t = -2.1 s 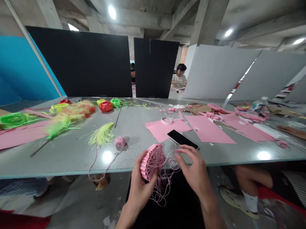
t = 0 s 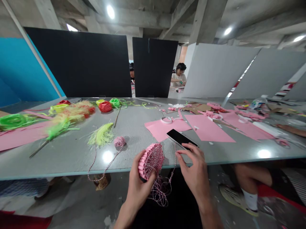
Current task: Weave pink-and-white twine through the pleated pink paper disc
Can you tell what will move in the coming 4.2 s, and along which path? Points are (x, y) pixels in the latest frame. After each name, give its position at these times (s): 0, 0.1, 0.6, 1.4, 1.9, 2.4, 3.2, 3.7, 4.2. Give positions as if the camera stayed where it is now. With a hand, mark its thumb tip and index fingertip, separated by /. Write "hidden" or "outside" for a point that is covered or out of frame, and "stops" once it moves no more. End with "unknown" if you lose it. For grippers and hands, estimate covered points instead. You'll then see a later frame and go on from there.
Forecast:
pleated pink paper disc: (151, 162) (152, 161) (151, 161) (152, 161) (150, 161) (146, 159) stops
pink-and-white twine strand: (162, 188) (160, 191) (160, 194) (160, 194) (159, 191) (157, 189) (157, 193) (157, 192) (157, 189)
left hand: (153, 168)/(146, 152) (154, 170)/(147, 153) (155, 170)/(147, 153) (155, 170)/(147, 153) (151, 169)/(145, 152) (139, 165)/(140, 150) (144, 165)/(145, 151) stops
right hand: (175, 154)/(174, 154) (162, 161)/(161, 161) (157, 165)/(155, 165) (157, 163)/(156, 162) (159, 160)/(158, 163) (155, 166)/(155, 157) (151, 162)/(148, 163) (155, 160)/(151, 162) (161, 157)/(159, 160)

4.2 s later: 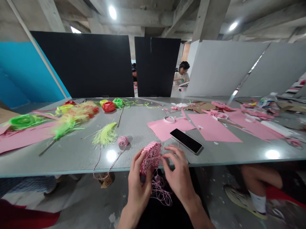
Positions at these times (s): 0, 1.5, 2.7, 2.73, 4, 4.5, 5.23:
pleated pink paper disc: (151, 158) (151, 157) (161, 159) (161, 159) (132, 156) (139, 160) (153, 159)
pink-and-white twine strand: (161, 188) (161, 187) (163, 189) (163, 189) (152, 191) (158, 187) (156, 190)
left hand: (146, 165)/(147, 151) (148, 164)/(147, 150) (165, 172)/(158, 152) (165, 173)/(158, 152) (135, 162)/(124, 152) (130, 162)/(125, 150) (137, 162)/(135, 152)
right hand: (164, 156)/(162, 159) (175, 152)/(174, 154) (177, 149)/(176, 151) (178, 149)/(176, 151) outside (168, 167)/(168, 156) (170, 158)/(171, 145)

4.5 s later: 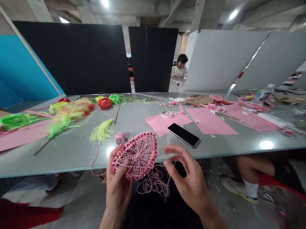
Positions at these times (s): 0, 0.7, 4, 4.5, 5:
pleated pink paper disc: (136, 156) (150, 155) (127, 186) (138, 179) (146, 174)
pink-and-white twine strand: (154, 182) (153, 185) (153, 185) (161, 178) (167, 171)
left hand: (126, 159)/(121, 147) (133, 158)/(131, 149) unknown
right hand: (165, 162)/(165, 151) (167, 153)/(168, 140) (148, 175)/(144, 161) (155, 166)/(148, 167) (163, 161)/(157, 161)

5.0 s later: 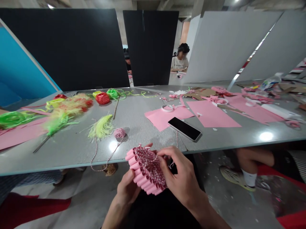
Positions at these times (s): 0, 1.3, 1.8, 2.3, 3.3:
pleated pink paper disc: (146, 170) hidden (129, 158) (119, 159) (128, 160)
pink-and-white twine strand: (168, 167) (154, 173) (159, 178) (154, 178) (154, 178)
black smartphone: (185, 128) (185, 128) (185, 128) (185, 128) (192, 126)
right hand: (163, 157)/(158, 157) (146, 187)/(146, 202) (193, 162)/(187, 172) unknown

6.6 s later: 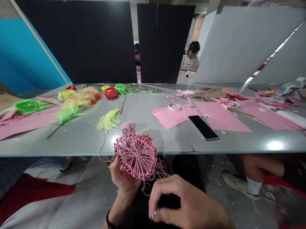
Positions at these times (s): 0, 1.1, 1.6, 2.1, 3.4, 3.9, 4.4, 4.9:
pleated pink paper disc: (136, 156) (148, 166) (155, 170) (160, 171) (158, 164) (154, 162) (157, 156) (149, 159)
pink-and-white twine strand: (160, 175) (171, 178) (147, 205) (158, 189) (158, 189) (158, 189) (164, 181) (166, 172)
black smartphone: (204, 127) (204, 127) (204, 127) (204, 127) (193, 125) (182, 131) stops
left hand: (118, 153)/(131, 134) (127, 162)/(141, 139) (139, 168)/(149, 162) unknown
right hand: (150, 217)/(149, 217) (183, 163)/(182, 163) (171, 153)/(164, 153) (171, 146)/(165, 139) (189, 129)/(200, 124) (166, 149)/(161, 138) (164, 146)/(160, 147) (187, 128)/(184, 127)

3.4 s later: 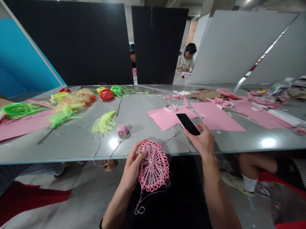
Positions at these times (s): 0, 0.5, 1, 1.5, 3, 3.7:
pleated pink paper disc: (153, 166) (149, 165) (152, 158) (144, 162) (132, 164) (151, 168)
pink-and-white twine strand: (153, 194) (153, 194) (159, 183) (162, 174) (183, 162) (175, 170)
black smartphone: (189, 125) (176, 133) stops
left hand: (148, 148)/(146, 141) (139, 146)/(140, 136) (169, 173)/(137, 133) (155, 174)/(138, 134) (136, 181)/(129, 135) (164, 200)/(149, 140)
right hand: (185, 129)/(195, 124) (161, 151)/(155, 139) (159, 148)/(155, 149) (182, 129)/(179, 128) (219, 163)/(219, 166) (191, 163)/(188, 158)

